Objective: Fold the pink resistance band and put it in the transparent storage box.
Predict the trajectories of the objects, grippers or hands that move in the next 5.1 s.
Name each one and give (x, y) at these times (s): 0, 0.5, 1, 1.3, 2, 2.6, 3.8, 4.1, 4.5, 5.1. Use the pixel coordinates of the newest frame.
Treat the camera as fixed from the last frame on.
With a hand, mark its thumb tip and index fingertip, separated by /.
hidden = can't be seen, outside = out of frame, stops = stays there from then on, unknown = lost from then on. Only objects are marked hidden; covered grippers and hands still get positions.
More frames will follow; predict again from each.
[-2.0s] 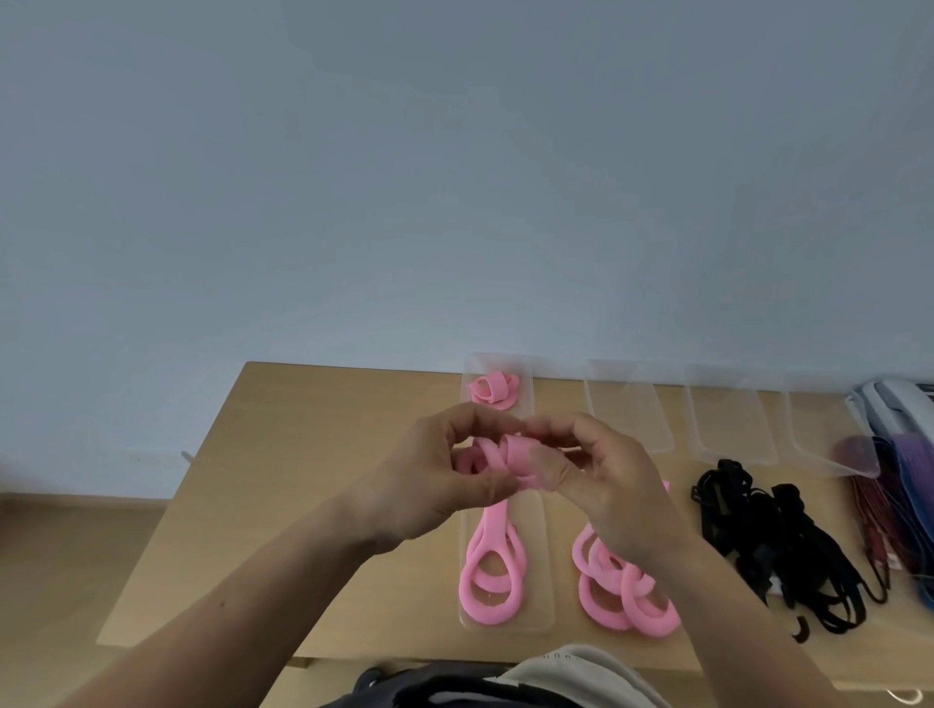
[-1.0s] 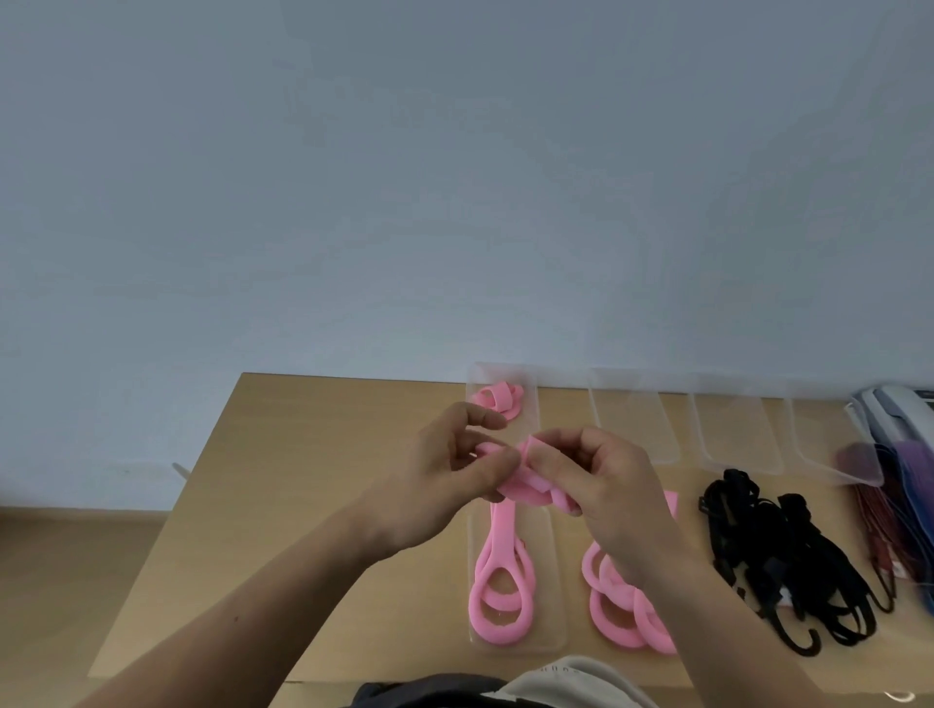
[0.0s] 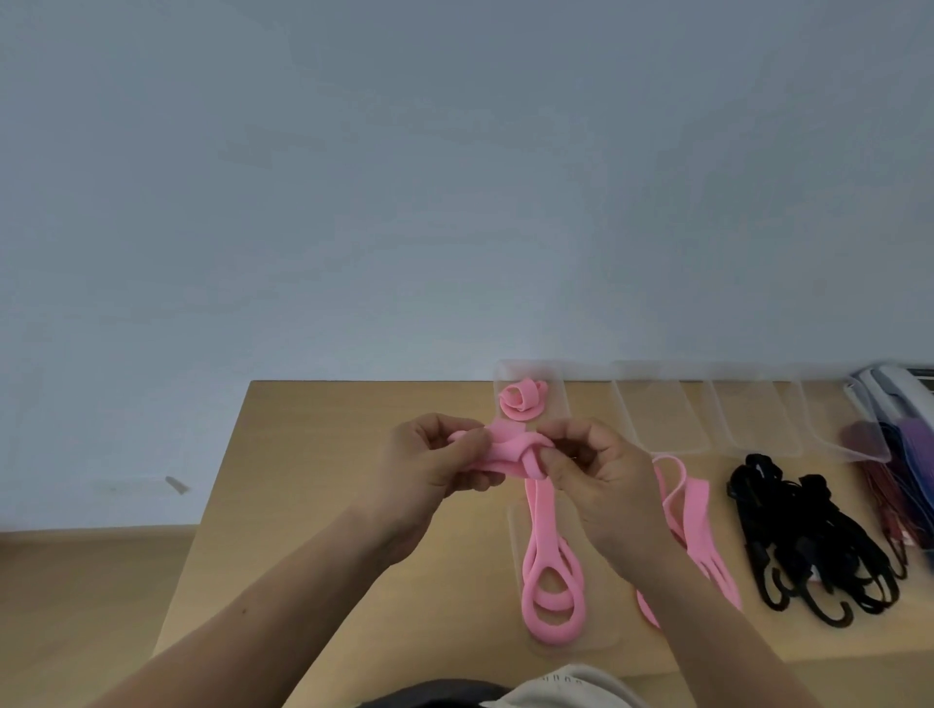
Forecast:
pink resistance band: (508, 450) (531, 434) (532, 413) (523, 420) (534, 419) (534, 421) (537, 417) (529, 422) stops
left hand: (484, 435)/(485, 439) (517, 419)/(516, 431) (510, 398)/(498, 387) (506, 419)/(498, 404) (520, 434)/(520, 426) (515, 436)/(524, 422) (525, 415)/(525, 400) (540, 463)/(547, 455) (541, 556)/(544, 544) (537, 608)/(554, 546)
right hand: (540, 455)/(538, 429) (546, 469)/(542, 417) (559, 427)/(552, 406) (551, 428)/(540, 409) (542, 428)/(543, 414) (544, 414)/(548, 415) (557, 436)/(543, 406) (570, 472)/(559, 460) (558, 578)/(560, 575) (566, 583)/(582, 571)

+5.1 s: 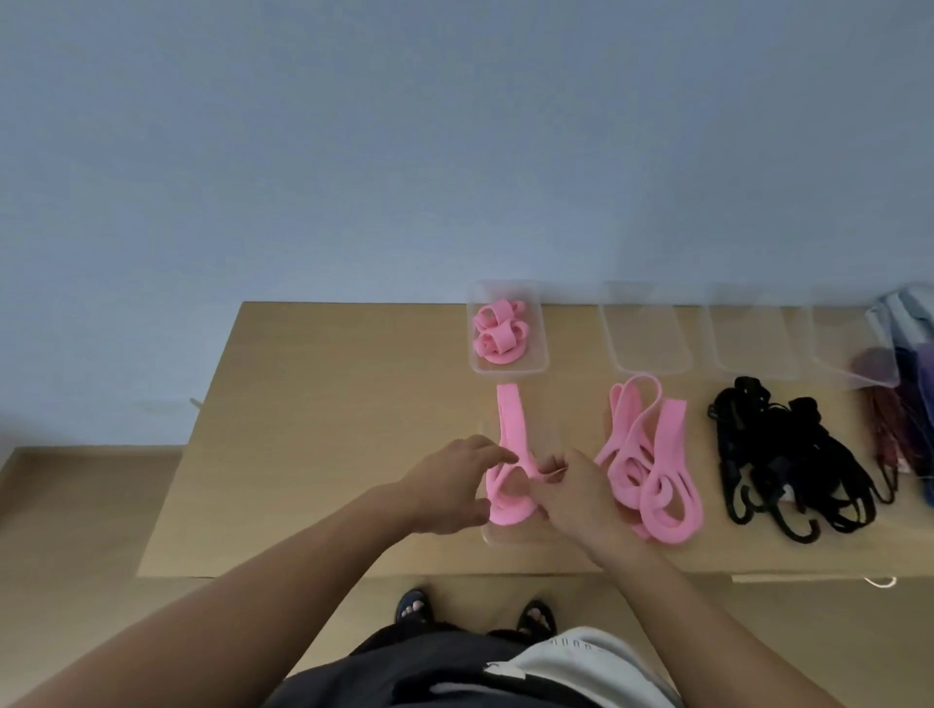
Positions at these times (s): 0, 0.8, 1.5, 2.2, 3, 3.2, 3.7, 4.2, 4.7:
pink resistance band: (512, 464) (529, 443) (532, 442) (533, 457) (537, 442) (543, 442) (533, 434) (544, 438) (533, 429)
left hand: (488, 504)/(513, 452) (529, 401)/(527, 405) (539, 399)/(530, 396) (547, 405)/(548, 426) (544, 404)/(531, 412) (546, 390)/(543, 401) (550, 395)/(544, 378) (561, 409)/(542, 399) (542, 403)/(535, 383)
right hand: (521, 484)/(539, 476) (568, 375)/(561, 400) (551, 406)/(557, 370) (557, 411)/(557, 406) (551, 405)/(550, 388) (552, 403)/(554, 386) (564, 394)/(548, 377) (553, 408)/(558, 386) (562, 389)/(556, 388)

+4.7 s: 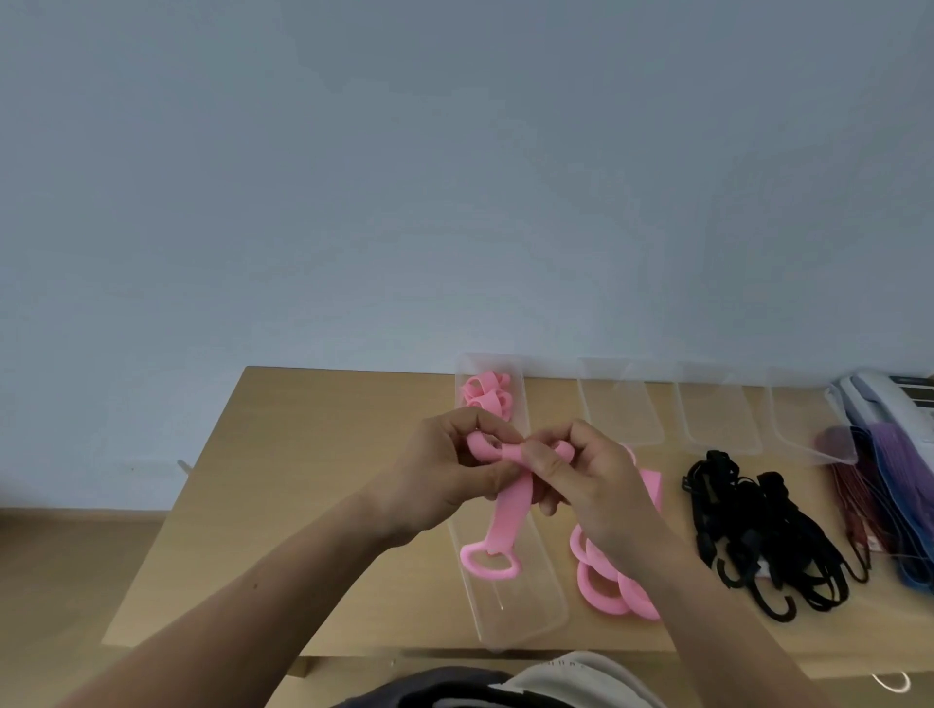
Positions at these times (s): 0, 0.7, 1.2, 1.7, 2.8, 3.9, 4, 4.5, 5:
right hand: (529, 451)/(527, 451) (525, 468)/(536, 431) (525, 454)/(524, 449) (518, 469)/(526, 437) (520, 472)/(524, 437) (529, 473)/(526, 441) (535, 462)/(525, 434) (533, 452)/(529, 437) (530, 467)/(529, 435)

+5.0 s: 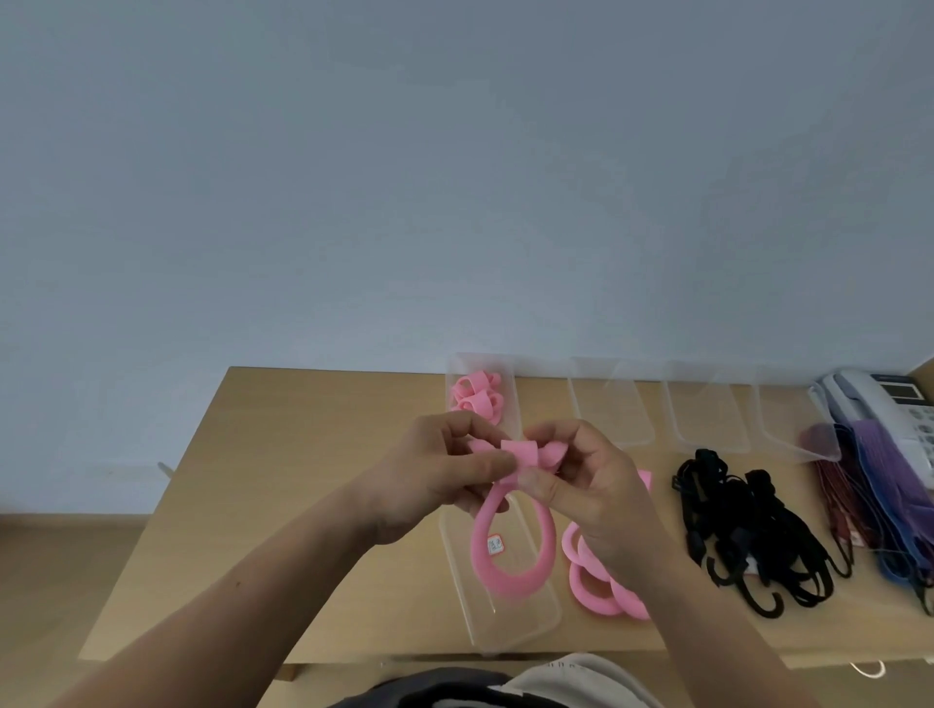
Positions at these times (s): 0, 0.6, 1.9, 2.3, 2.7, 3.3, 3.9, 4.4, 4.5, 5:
pink resistance band: (517, 493) (512, 506) (523, 464) (527, 451) (521, 444) (495, 460) (447, 470) (478, 438) (484, 432) (484, 422)
left hand: (512, 464)/(504, 453) (513, 484)/(513, 478) (499, 479)/(510, 444) (507, 460)/(494, 443) (496, 456)/(481, 440) (489, 456)/(492, 433) (434, 460)/(439, 454) (448, 419)/(460, 430) (449, 411)/(460, 420) (484, 404)/(477, 388)
right hand: (525, 473)/(524, 440) (513, 492)/(517, 454) (536, 467)/(537, 445) (538, 443)/(544, 433) (532, 446)/(537, 421) (502, 464)/(512, 438) (436, 512)/(441, 444) (488, 454)/(485, 424) (497, 447)/(492, 420) (483, 412)/(489, 418)

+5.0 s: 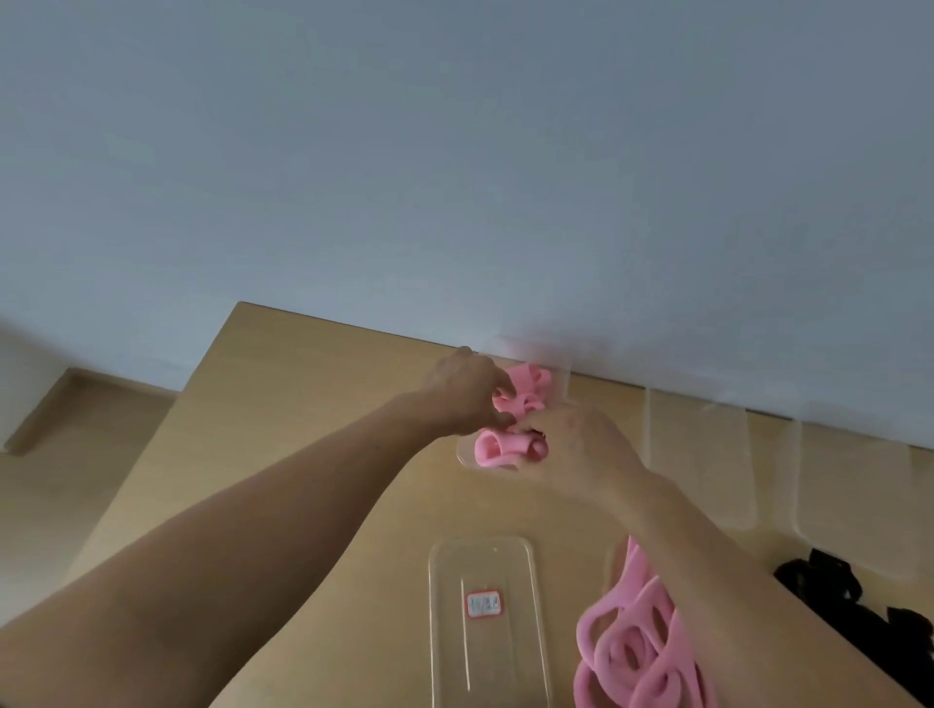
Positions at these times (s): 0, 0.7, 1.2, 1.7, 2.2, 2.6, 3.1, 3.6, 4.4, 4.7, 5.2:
transparent lid with label: (487, 631) (487, 631) (487, 631) (487, 631) (487, 631) (487, 631) (482, 619) (469, 583) (512, 404) (517, 410) (520, 415)
left hand: (517, 417)/(515, 388) (511, 397)/(515, 386) (504, 405)/(509, 387) (496, 438)/(496, 441) (474, 449)/(493, 432) (438, 560)/(463, 522) (406, 591)/(429, 549) (414, 564)/(411, 558) (460, 380)/(451, 401) (470, 384)/(466, 401) (499, 385)/(489, 332)
right hand: (502, 451)/(515, 446) (508, 461)/(519, 447) (516, 474)/(517, 447) (514, 453)/(522, 462) (519, 479)/(519, 460) (473, 603)/(524, 570) (442, 633)/(525, 606) (485, 570)/(518, 563) (541, 371)/(552, 385) (548, 367)/(558, 389) (557, 384)/(566, 393)

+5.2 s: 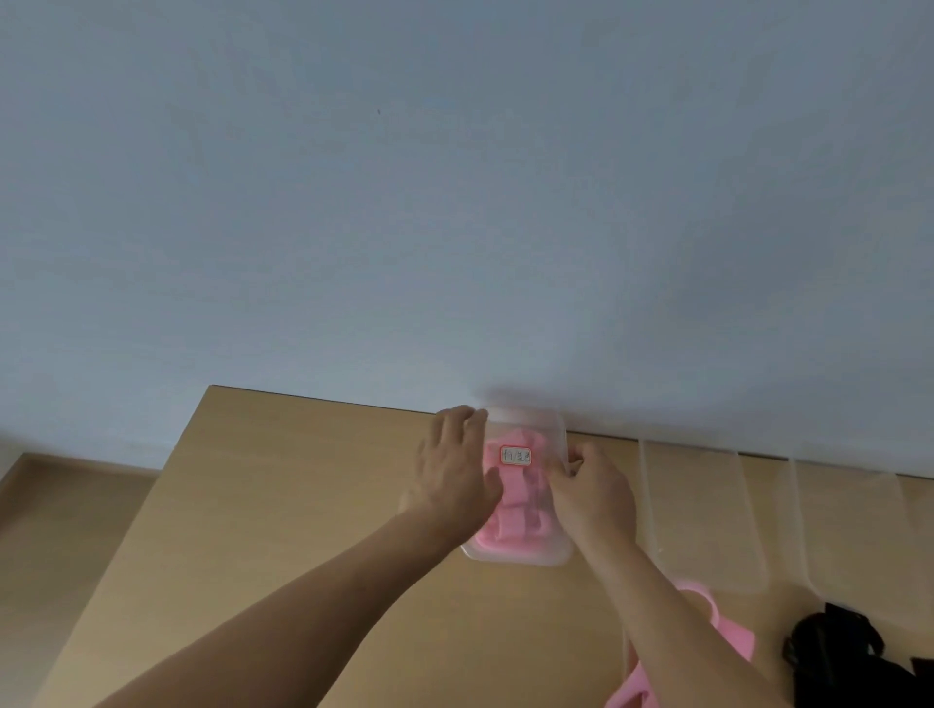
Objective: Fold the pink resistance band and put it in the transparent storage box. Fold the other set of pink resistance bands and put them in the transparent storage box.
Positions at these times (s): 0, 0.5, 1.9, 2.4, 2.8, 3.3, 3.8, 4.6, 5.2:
pink resistance band: (715, 701) (715, 701) (715, 701) (715, 701) (715, 701) (715, 701) (680, 691) outside outside
left hand: (493, 458)/(477, 402) (544, 477)/(511, 415) (538, 471)/(513, 419) (531, 478)/(513, 452) (539, 512)/(531, 457) (609, 651)/(651, 627) outside/(699, 700) outside outside
right hand: (551, 449)/(561, 457) (546, 441)/(559, 468) (554, 540)/(556, 544) (547, 549)/(555, 548) (571, 568)/(567, 566) outside outside outside outside

